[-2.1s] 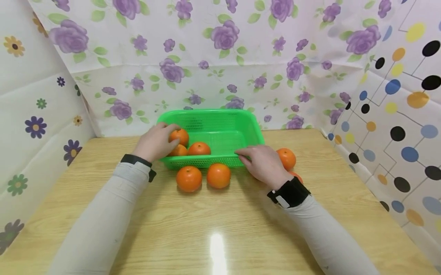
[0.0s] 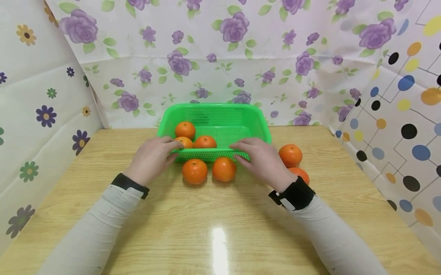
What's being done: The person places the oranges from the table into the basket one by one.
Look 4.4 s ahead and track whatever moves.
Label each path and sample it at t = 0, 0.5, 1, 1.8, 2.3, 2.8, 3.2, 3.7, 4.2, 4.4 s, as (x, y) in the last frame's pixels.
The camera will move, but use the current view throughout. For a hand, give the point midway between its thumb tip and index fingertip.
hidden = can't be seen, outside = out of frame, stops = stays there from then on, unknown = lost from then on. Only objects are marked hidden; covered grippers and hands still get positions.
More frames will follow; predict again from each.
right hand: (229, 152) (218, 166) (217, 174) (217, 176) (217, 177) (216, 175) stops

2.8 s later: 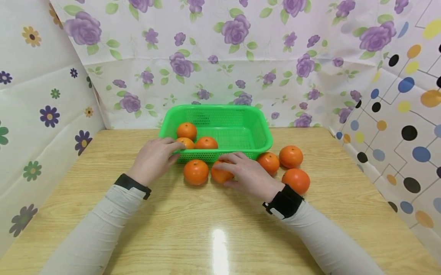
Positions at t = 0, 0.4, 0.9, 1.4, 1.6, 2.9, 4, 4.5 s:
orange: (223, 171) (223, 171) (224, 171) (223, 171) (223, 171) (233, 147) (231, 136) (232, 138)
right hand: (217, 176) (217, 175) (216, 176) (215, 174) (214, 174) (224, 149) (225, 135) (225, 137)

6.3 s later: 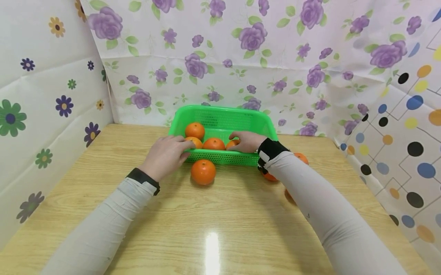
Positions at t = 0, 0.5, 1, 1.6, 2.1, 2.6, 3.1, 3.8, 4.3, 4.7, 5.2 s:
right hand: (226, 144) (226, 143) (228, 142) (227, 140) (218, 149) (208, 163) (202, 173) (198, 172) stops

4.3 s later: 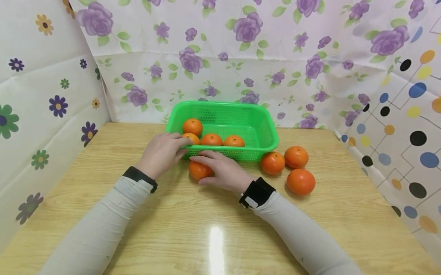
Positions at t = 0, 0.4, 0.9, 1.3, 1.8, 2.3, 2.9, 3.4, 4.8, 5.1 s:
orange: (201, 169) (201, 168) (201, 168) (201, 169) (204, 171) (204, 172) (205, 172) (214, 161) (243, 135) (249, 131)
right hand: (193, 170) (193, 169) (192, 169) (193, 170) (195, 172) (194, 173) (196, 173) (205, 163) (234, 133) (240, 128)

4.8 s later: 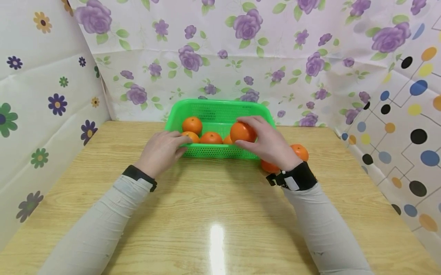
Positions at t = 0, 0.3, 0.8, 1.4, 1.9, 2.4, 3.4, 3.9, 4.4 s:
orange: (243, 134) (249, 129) (254, 127) (258, 127) (257, 129) (255, 134) (253, 139) stops
right hand: (234, 132) (240, 127) (246, 125) (249, 125) (249, 127) (247, 132) (243, 137) stops

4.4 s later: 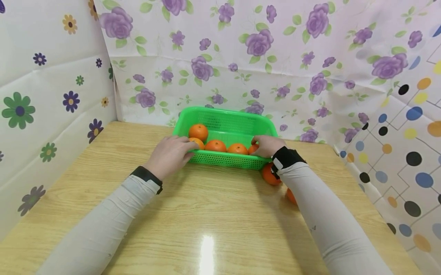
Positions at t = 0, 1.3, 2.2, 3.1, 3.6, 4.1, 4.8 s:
right hand: (248, 148) (248, 146) (250, 144) (258, 151) (271, 156) (288, 161) (290, 161)

